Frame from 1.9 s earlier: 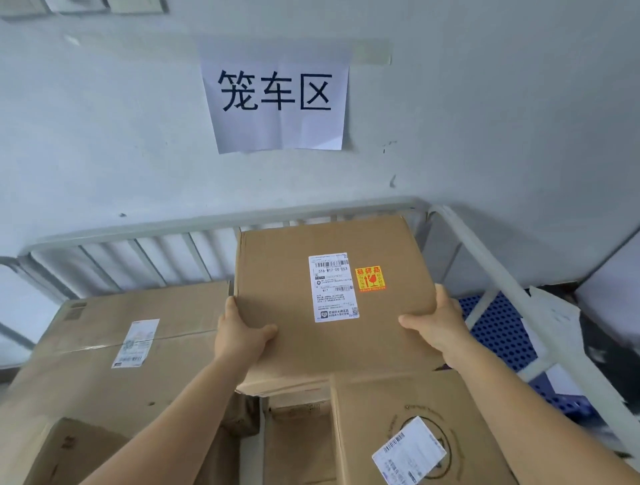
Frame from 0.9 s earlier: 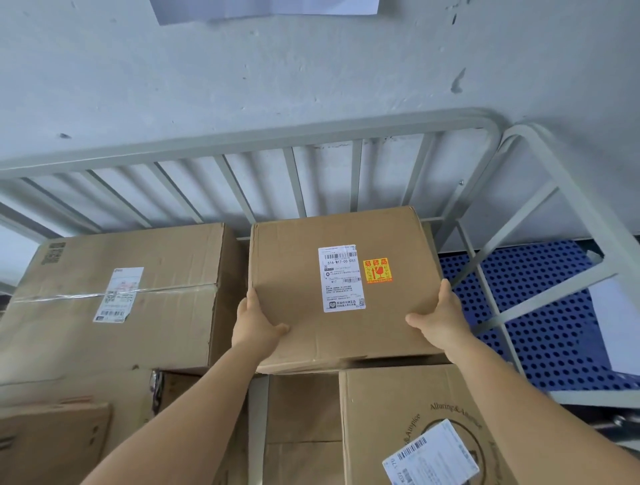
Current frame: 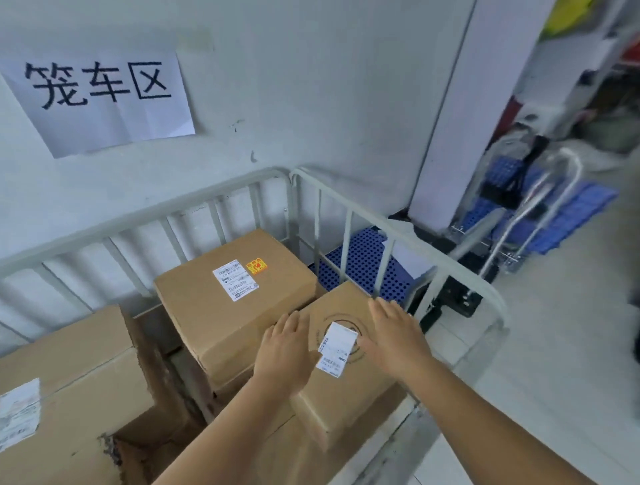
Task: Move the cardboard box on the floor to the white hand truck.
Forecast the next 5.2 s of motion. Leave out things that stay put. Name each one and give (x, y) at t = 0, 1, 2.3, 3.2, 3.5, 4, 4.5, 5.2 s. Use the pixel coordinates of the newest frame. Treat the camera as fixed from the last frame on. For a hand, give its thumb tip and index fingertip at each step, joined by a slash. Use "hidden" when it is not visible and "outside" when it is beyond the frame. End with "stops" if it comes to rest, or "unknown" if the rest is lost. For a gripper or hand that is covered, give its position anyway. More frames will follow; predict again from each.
left hand: (320, 341)/(305, 300) outside unknown
right hand: (358, 330)/(371, 291) outside unknown

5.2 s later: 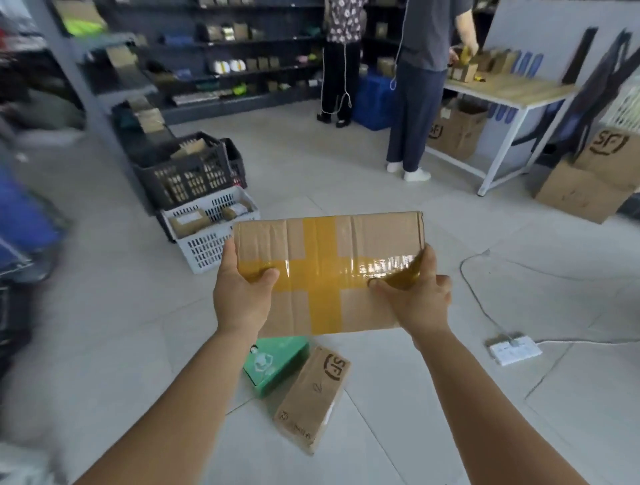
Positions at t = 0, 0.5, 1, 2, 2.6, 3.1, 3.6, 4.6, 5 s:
cardboard box with yellow tape cross: (328, 274) (5, 275) outside outside outside outside stops
left hand: (275, 265)/(235, 234) outside unknown
right hand: (374, 276)/(426, 240) (107, 240)/(159, 161) outside outside outside outside outside (283, 369)/(305, 346) (316, 383)/(337, 364)

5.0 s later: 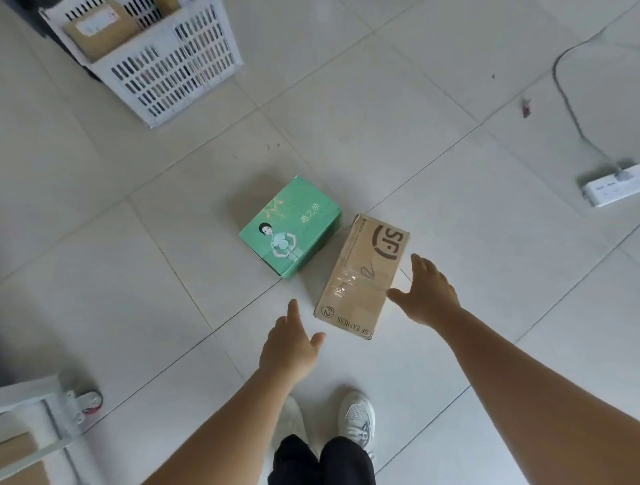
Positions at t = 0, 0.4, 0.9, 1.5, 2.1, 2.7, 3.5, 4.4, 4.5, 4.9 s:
SF Express cardboard box: (362, 276) (362, 276) (360, 280) (366, 322) (325, 418) hidden hidden hidden hidden hidden
left hand: (321, 327)/(289, 294) (329, 313)/(300, 307) (319, 298)/(323, 317) (320, 320)/(310, 324) (216, 444)/(210, 419) unknown
right hand: (388, 289)/(415, 253) (365, 274)/(386, 240) (347, 246)/(369, 209) (389, 270)/(419, 270) (402, 342)/(442, 330) unknown

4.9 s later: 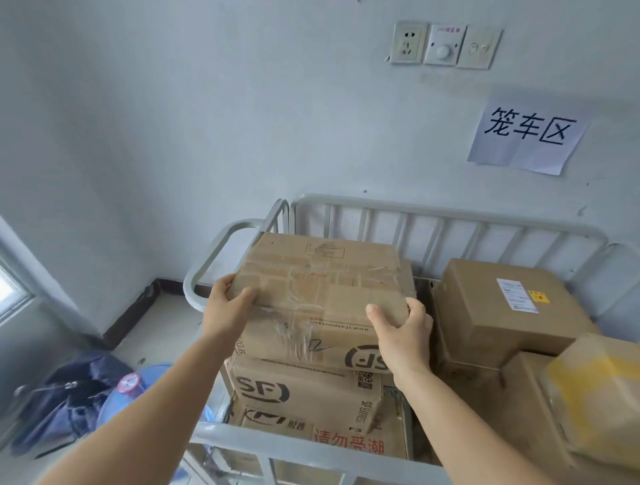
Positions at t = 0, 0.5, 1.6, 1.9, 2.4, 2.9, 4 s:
left hand: (254, 288)/(239, 274) (248, 296)/(228, 278) outside unknown
right hand: (370, 304)/(402, 296) (364, 319)/(405, 309) outside unknown

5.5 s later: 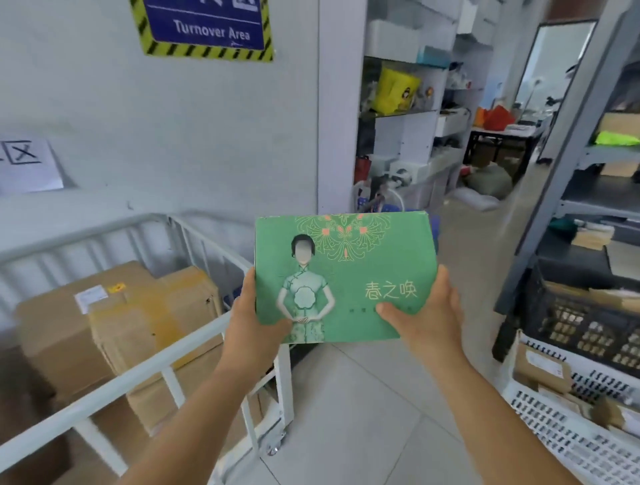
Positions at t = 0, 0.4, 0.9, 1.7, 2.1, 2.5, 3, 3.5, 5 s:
green printed gift box: (345, 277) (176, 241) outside outside outside outside outside outside outside
left hand: (287, 323)/(266, 264) (104, 306)/(46, 243) outside outside outside outside outside outside outside
right hand: (377, 305)/(432, 266) (213, 264)/(273, 212) outside/(42, 207) outside outside outside outside outside outside

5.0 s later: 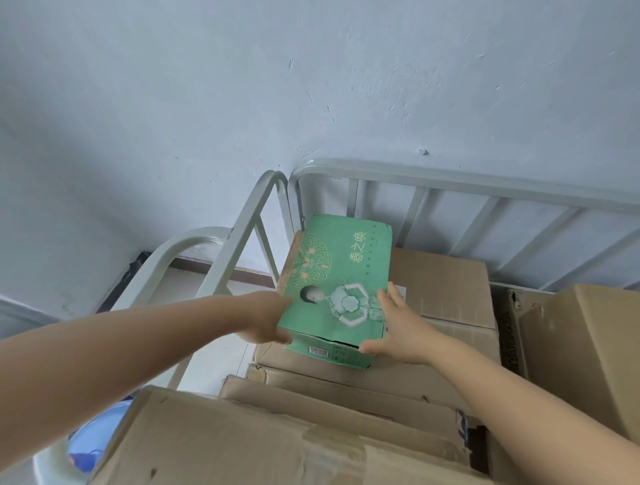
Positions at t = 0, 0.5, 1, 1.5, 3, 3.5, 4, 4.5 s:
SF Express cardboard box: (275, 448) (275, 448) outside outside (475, 354) (485, 312) (447, 305) (462, 320)
left hand: (295, 336)/(291, 299) outside/(211, 414) outside outside/(339, 390) (455, 395)/(508, 355) (481, 360)/(462, 301) (425, 374)/(446, 309) (436, 419)/(407, 350)
right hand: (356, 346)/(379, 284) outside/(432, 341) outside outside (532, 358)/(584, 322) (530, 341)/(577, 319) (469, 347)/(512, 315) (444, 374)/(471, 337)

